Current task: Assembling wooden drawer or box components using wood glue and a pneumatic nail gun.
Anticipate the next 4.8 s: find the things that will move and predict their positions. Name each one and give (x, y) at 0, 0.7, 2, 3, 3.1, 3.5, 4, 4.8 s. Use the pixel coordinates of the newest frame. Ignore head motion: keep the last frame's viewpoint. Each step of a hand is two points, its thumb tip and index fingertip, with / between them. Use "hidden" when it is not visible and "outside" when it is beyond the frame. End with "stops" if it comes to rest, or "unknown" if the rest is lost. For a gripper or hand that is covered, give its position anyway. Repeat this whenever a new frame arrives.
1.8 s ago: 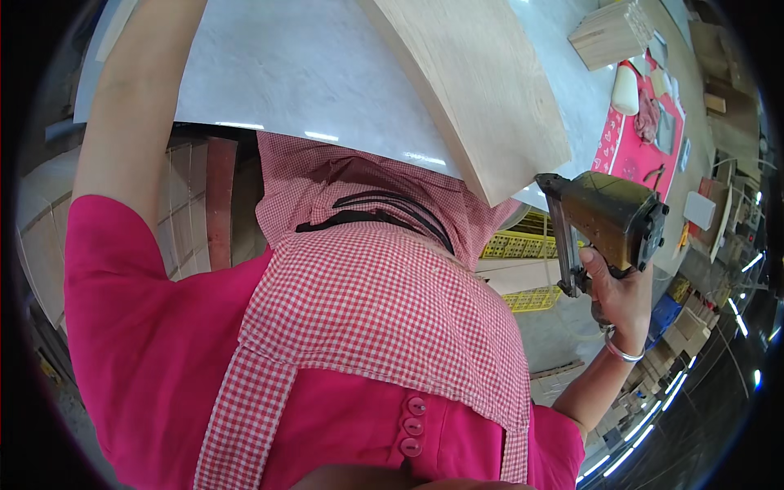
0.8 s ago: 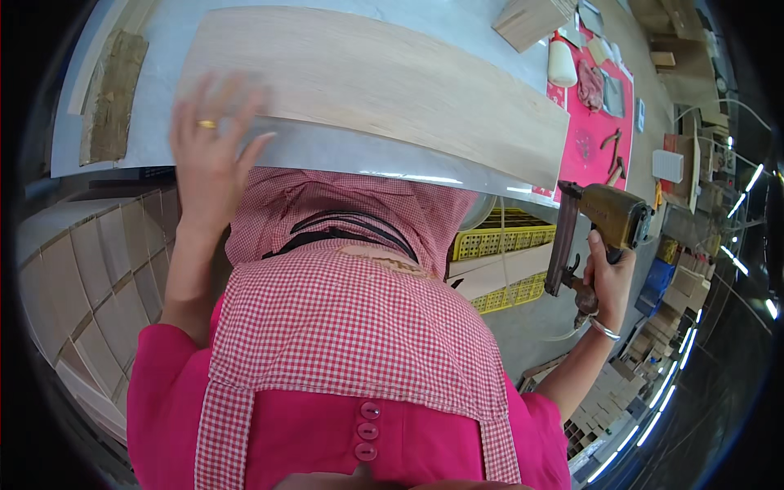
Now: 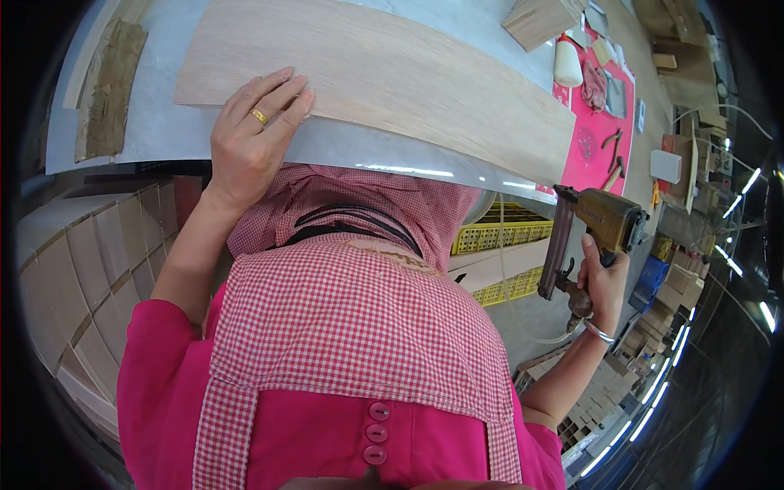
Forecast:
pneumatic nail gun: (600, 228) (575, 218) (336, 164) (122, 160) (92, 165) hidden (38, 239) (42, 170)
left hand: (295, 111)/(308, 92) (300, 112)/(313, 94) (283, 112)/(295, 92) (283, 114)/(293, 92) (282, 120)/(291, 96) (304, 143)/(303, 116) (311, 136)/(309, 110) (312, 137)/(311, 110)
right hand: (585, 236)/(587, 255) (573, 237)/(576, 245) (473, 217)/(487, 210) (403, 174)/(429, 162) (412, 151)/(436, 142) (289, 104)/(318, 52) (280, 78)/(303, 29) (255, 4)/outside

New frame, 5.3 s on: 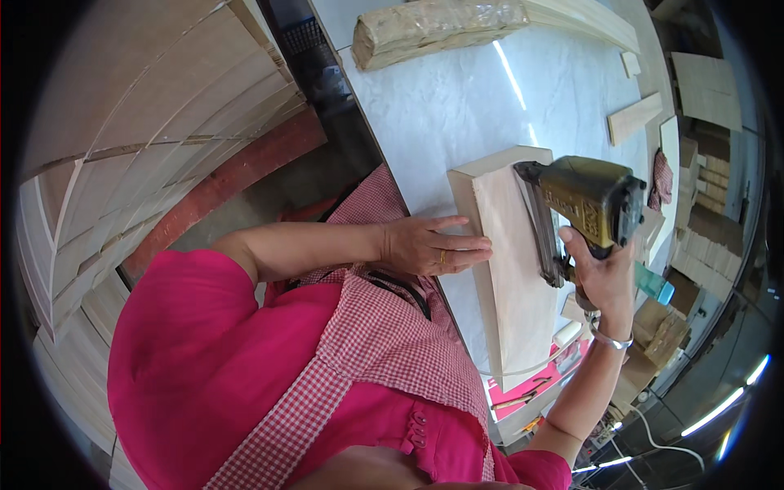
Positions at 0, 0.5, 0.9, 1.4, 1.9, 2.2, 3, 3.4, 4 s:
pneumatic nail gun: (582, 211) (573, 372) (523, 379) (531, 398) stops
long wooden drawer box: (514, 257) (514, 257) (510, 267) (523, 253) (501, 243) (507, 220) hidden hidden hidden
left hand: (458, 265)/(477, 260) (424, 212)/(450, 181) (462, 179)/(456, 132) (541, 103)/(522, 89) (522, 51)/(485, 51) (510, 62)/(499, 47) unknown
right hand: (564, 229)/(578, 220) (550, 376)/(564, 376) (507, 380)/(519, 386) (541, 386)/(538, 374) (558, 352)/(540, 355) (562, 299)/(564, 301) (616, 317)/(586, 225) unknown

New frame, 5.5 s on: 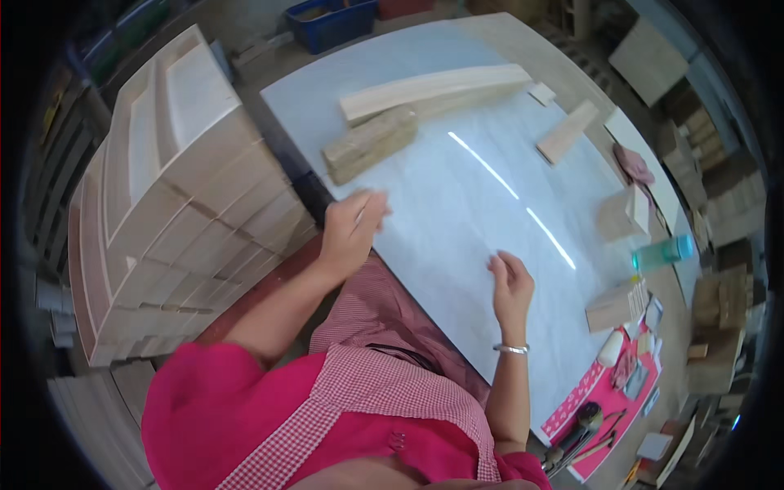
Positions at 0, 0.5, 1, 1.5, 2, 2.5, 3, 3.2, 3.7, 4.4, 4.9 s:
long pale wooden slat: (435, 85) (455, 79) (495, 104) (436, 236) (455, 243) (455, 243) (457, 242) (465, 237) (472, 253) (476, 261) (485, 256)
small wooden end panel: hidden (603, 318) (606, 323) (611, 339) (593, 354) (538, 373) (536, 376) (533, 375) (534, 372) stops
left hand: (382, 204)/(381, 220) (418, 98)/(399, 82) (424, 89)/(415, 59) (378, 201)/(403, 180) (468, 301)/(498, 266) (522, 369)/(540, 359) (495, 304)/(521, 272) (491, 296)/(506, 276) (453, 323)/(464, 320) (480, 330)/(513, 302) (497, 331)/(502, 297)
right hand: (497, 262)/(498, 254) (589, 346)/(609, 360) (593, 313)/(617, 339) (598, 329)/(614, 340) (590, 366)/(593, 353) (525, 377)/(534, 358) (535, 375)/(536, 366) (535, 374)/(535, 364) (536, 370)/(533, 364) (534, 362)/(532, 358) (534, 361)/(532, 357)

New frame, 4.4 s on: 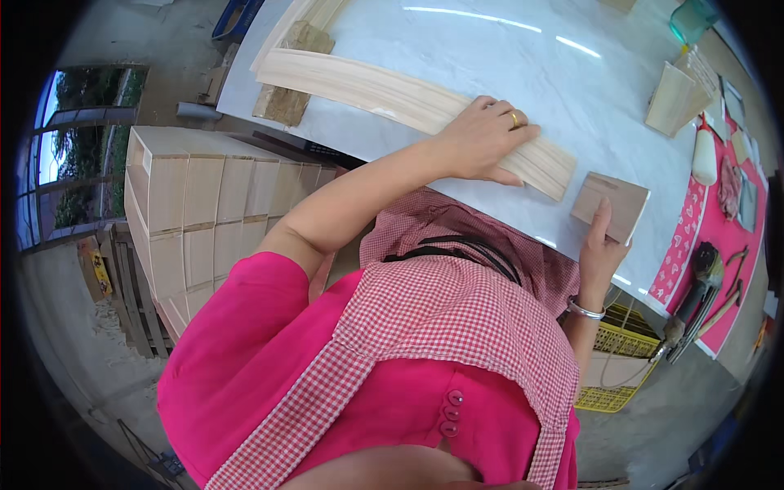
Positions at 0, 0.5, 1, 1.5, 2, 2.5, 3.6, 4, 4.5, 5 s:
long pale wooden slat: (419, 104) (422, 93) (404, 88) outside outside outside outside stops
long pale wooden slat: (289, 20) (289, 20) (289, 20) (289, 20) (289, 20) (289, 20) outside outside (368, 77) (411, 80)
small wooden end panel: (610, 207) (609, 206) (614, 205) (611, 206) (608, 221) (612, 229) (621, 220) (620, 210) (617, 195) (595, 177)
left hand: (515, 183)/(537, 130) (531, 175)/(525, 130) (544, 173)/(526, 141) (508, 117)/(531, 105) outside outside outside (402, 0)/outside (471, 154)/(482, 126) (544, 160)/(569, 105)
right hand: (604, 200)/(603, 195) (604, 199)/(603, 192) (607, 201)/(606, 192) (605, 201)/(607, 194) (603, 217)/(606, 212) (604, 232)/(603, 227) (611, 219)/(616, 216) (617, 209)/(624, 203) (611, 192)/(608, 191) (581, 177)/(594, 161)

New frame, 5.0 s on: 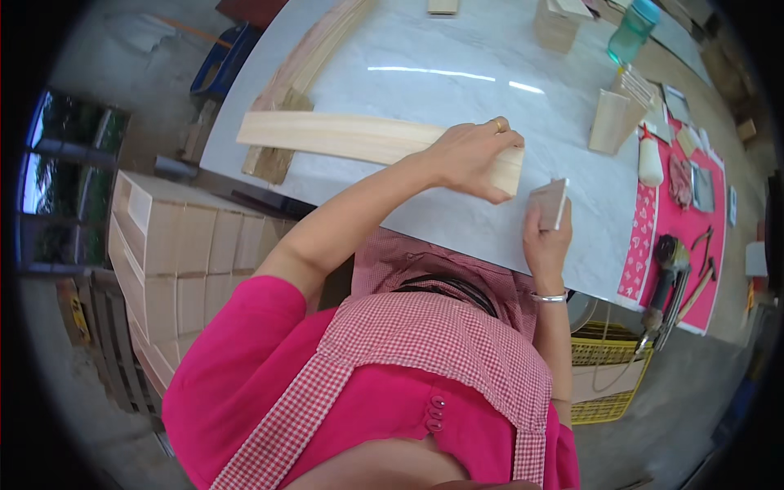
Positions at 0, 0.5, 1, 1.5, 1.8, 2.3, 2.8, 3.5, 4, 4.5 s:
long pale wooden slat: (386, 140) (406, 150) (409, 150) (408, 151) (409, 152) (412, 155) (415, 156) (406, 152) (402, 153) (419, 156)
small wooden end panel: (550, 203) (525, 188) (521, 188) (519, 187) (516, 189) (528, 190) (523, 195) (538, 194) (527, 189) (530, 192)
left hand: (502, 196)/(519, 146) (513, 210)/(530, 152) (512, 208)/(530, 153) (510, 209)/(528, 155) (509, 210)/(526, 155) (508, 214)/(524, 156) (504, 214)/(524, 157) (512, 214)/(529, 156) (506, 218)/(523, 159) (503, 220)/(524, 158)
right hand: (537, 206)/(547, 190) (507, 197)/(527, 167) (502, 200)/(525, 166) (501, 199)/(525, 166) (498, 199)/(525, 166) (501, 201)/(541, 156) (510, 224)/(528, 204) (527, 207)/(536, 159) (509, 212)/(497, 167) (513, 217)/(503, 181)

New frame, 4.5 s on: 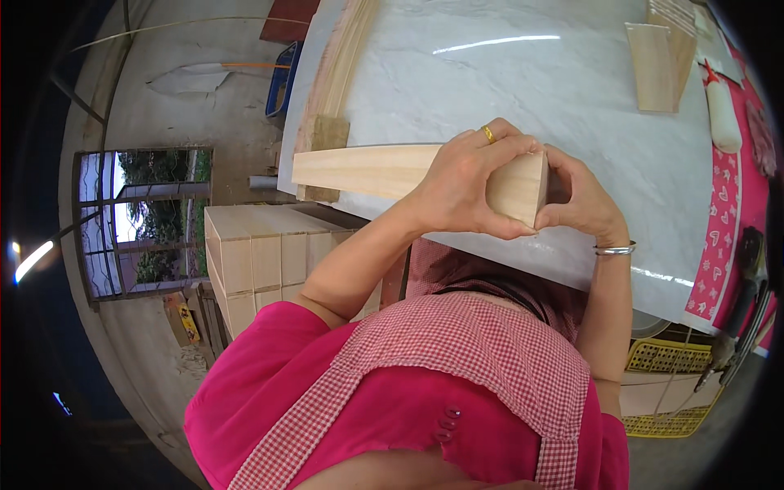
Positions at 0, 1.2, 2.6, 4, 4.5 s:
pneumatic nail gun: (747, 288) (747, 288) (747, 288) (747, 288) (754, 270)
left hand: (522, 227)/(535, 148) (528, 235)/(540, 154) (526, 221)/(535, 145) (540, 216)/(550, 143) (544, 210)/(551, 137)
right hand: (529, 224)/(528, 175) (553, 161)/(550, 180) (534, 220)/(544, 161) (553, 223)/(556, 207) (739, 273)/(766, 271)

